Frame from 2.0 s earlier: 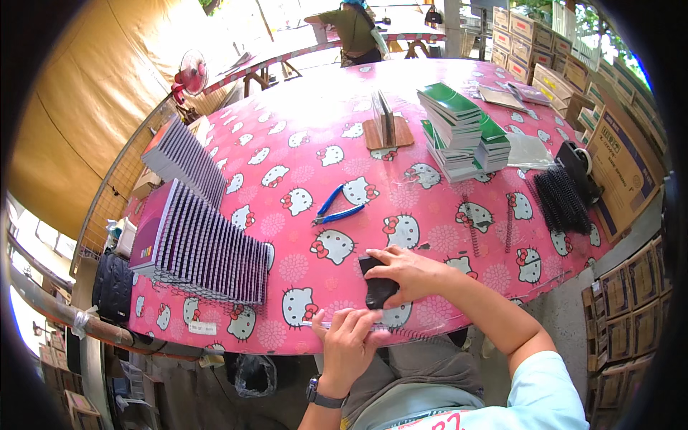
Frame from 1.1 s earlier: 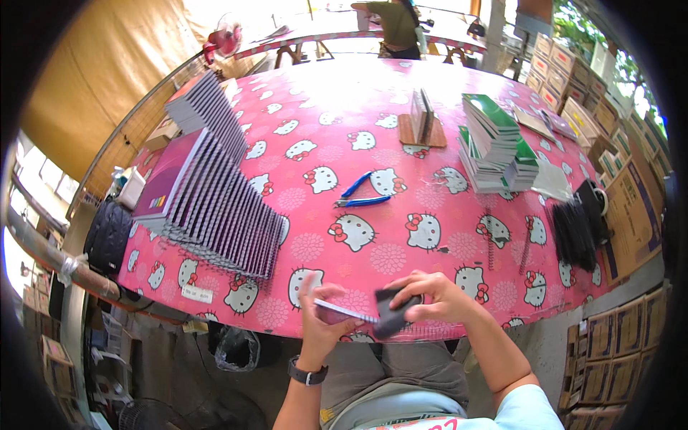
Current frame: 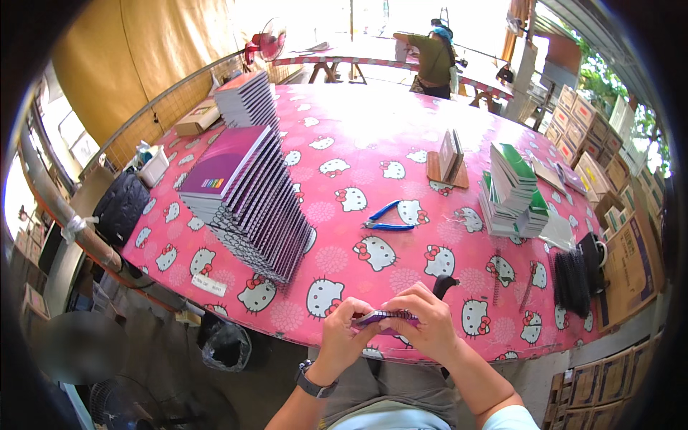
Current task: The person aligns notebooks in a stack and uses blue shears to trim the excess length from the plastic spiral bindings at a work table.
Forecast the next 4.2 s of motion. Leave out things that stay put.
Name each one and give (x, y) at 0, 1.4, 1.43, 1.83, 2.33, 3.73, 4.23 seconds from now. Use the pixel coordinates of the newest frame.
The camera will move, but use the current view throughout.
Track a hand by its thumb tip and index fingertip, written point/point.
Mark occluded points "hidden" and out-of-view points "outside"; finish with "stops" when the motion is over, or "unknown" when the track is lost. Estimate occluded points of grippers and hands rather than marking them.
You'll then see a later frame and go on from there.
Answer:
blue-handled shears: (384, 219) (384, 219) (384, 219) (384, 219) (384, 219) (346, 283) (349, 285)
purple spiral notebook: (385, 318) (222, 153) (223, 152) (228, 155) stops
black rubber pad: (443, 286) (443, 286) (443, 286) (443, 286) (457, 296) (524, 263) (524, 263)
left hand: (383, 325)/(370, 313) (191, 163)/(180, 154) (189, 162)/(185, 154) (177, 169)/(190, 159) (358, 316)/(351, 305) (324, 283)/(325, 271) (337, 288)/(338, 280)
right hand: (384, 325)/(386, 305) (270, 115)/(269, 119) (270, 114)/(267, 118) (281, 126)/(294, 106) (438, 311)/(456, 278) (368, 264)/(349, 279) (351, 325)/(345, 266)

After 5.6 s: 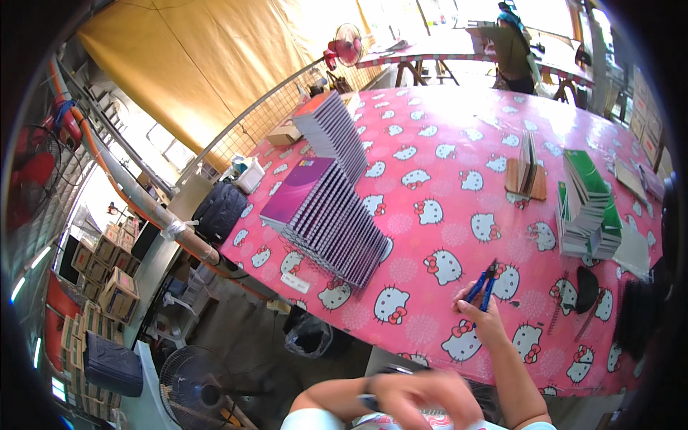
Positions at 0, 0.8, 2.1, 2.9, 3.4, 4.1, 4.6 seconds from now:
blue-handled shears: (483, 286) (335, 230) (343, 236) (344, 246) (347, 249) stops
bunch of black spiral offcuts: hidden (301, 231) (304, 237) (304, 239) (303, 240) (315, 263) (319, 255)
left hand: (426, 417)/(442, 418) (287, 236)/(290, 233) (281, 233)/(297, 246) (280, 233)/(295, 246) (278, 233)/(295, 247) (301, 267)/(311, 250) (305, 254)/(316, 257)
right hand: (461, 303)/(464, 291) (353, 241)/(354, 219) (357, 252)/(364, 231) (358, 259)/(361, 237) (361, 262)/(365, 241) (366, 266)/(366, 238) (364, 270)/(366, 244)

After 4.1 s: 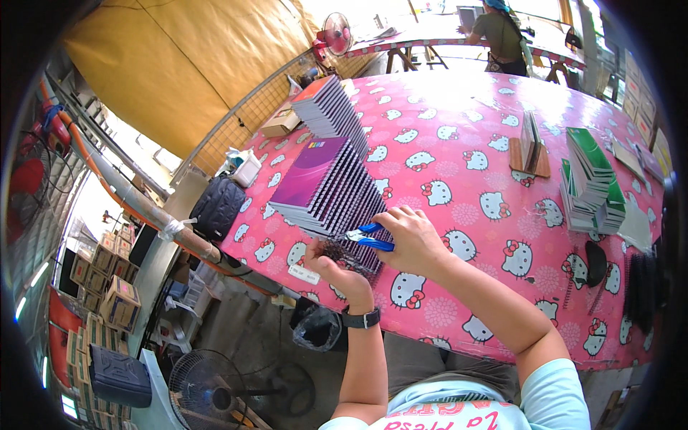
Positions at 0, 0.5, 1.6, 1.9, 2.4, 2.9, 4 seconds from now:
blue-handled shears: (365, 236) (363, 237) (370, 239) (373, 240) (372, 248) (372, 252) (371, 244)
left hand: (315, 255)/(322, 237) (318, 241)/(328, 244) (311, 241)/(326, 250) (311, 241)/(326, 250) (308, 242)/(325, 252) (309, 240)/(324, 248) (289, 248)/(313, 254)
right hand: (381, 251)/(380, 221) (380, 254)/(380, 227) (387, 254)/(386, 228) (389, 255)/(387, 225) (386, 254)/(390, 236) (387, 264)/(389, 243) (387, 258)/(386, 230)

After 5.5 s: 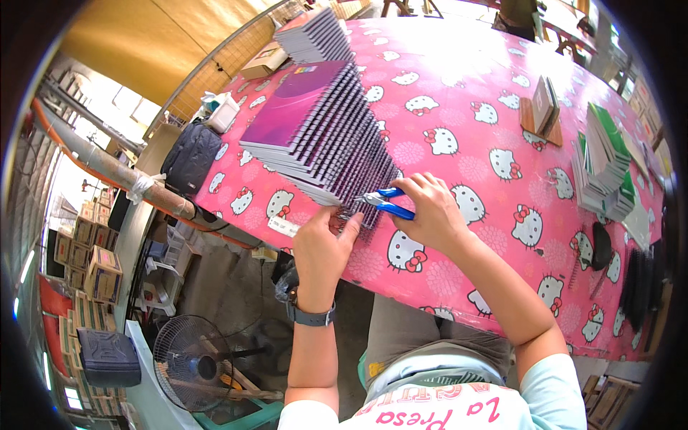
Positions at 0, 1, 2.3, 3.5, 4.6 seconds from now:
blue-handled shears: (384, 202) (375, 212) (382, 218) (385, 223) (392, 225)
bunch of black spiral offcuts: (338, 220) (332, 224) (341, 227) (346, 231) (351, 233)
left hand: (359, 218)/(340, 215) (346, 218)/(338, 220) (352, 227)/(343, 227) (358, 231)/(347, 227) (358, 232)/(349, 230)
right hand: (396, 216)/(397, 186) (390, 222)/(394, 203) (399, 233)/(399, 212) (401, 237)/(404, 218) (405, 234)/(409, 215)

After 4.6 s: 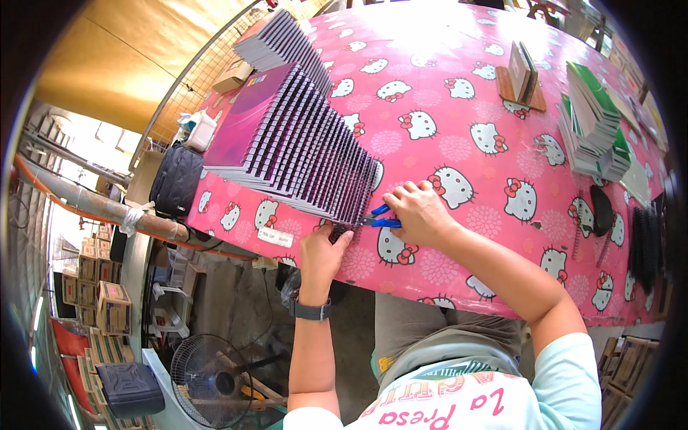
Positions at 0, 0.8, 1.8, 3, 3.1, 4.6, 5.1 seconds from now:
blue-handled shears: (380, 218) (382, 219) (380, 218) (419, 174) (414, 168) (299, 204) (265, 200)
left hand: (346, 231)/(337, 230) (353, 234)/(343, 231) (364, 234)/(353, 228) (322, 244)/(273, 222) (343, 244)/(282, 218) (304, 123)/(273, 62) (304, 131)/(271, 66)
right hand: (394, 225)/(395, 206) (401, 229)/(400, 210) (399, 216)/(396, 203) (417, 185)/(413, 181) (411, 176)/(407, 175) (312, 225)/(296, 179) (274, 212)/(264, 175)

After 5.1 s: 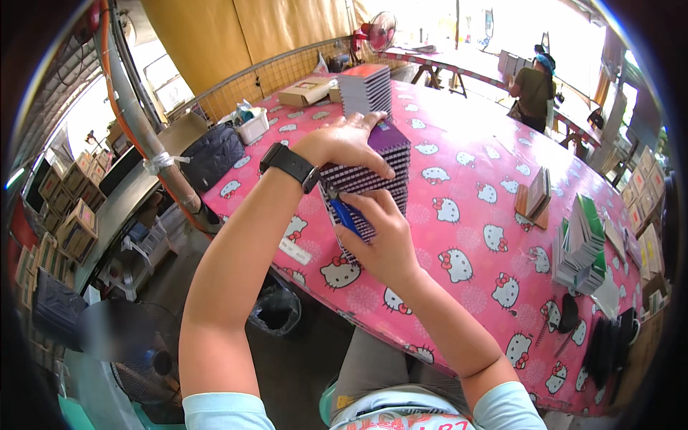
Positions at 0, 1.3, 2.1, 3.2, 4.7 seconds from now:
blue-handled shears: (342, 211) (348, 213) (348, 216) (353, 227) (356, 240)
left hand: (385, 176)/(375, 113) (360, 172)/(383, 114) (354, 176)/(374, 115) unknown
right hand: (346, 223)/(350, 192) (352, 228)/(354, 194) (351, 232)/(354, 199) (352, 243)/(356, 212) (352, 248)/(350, 226)

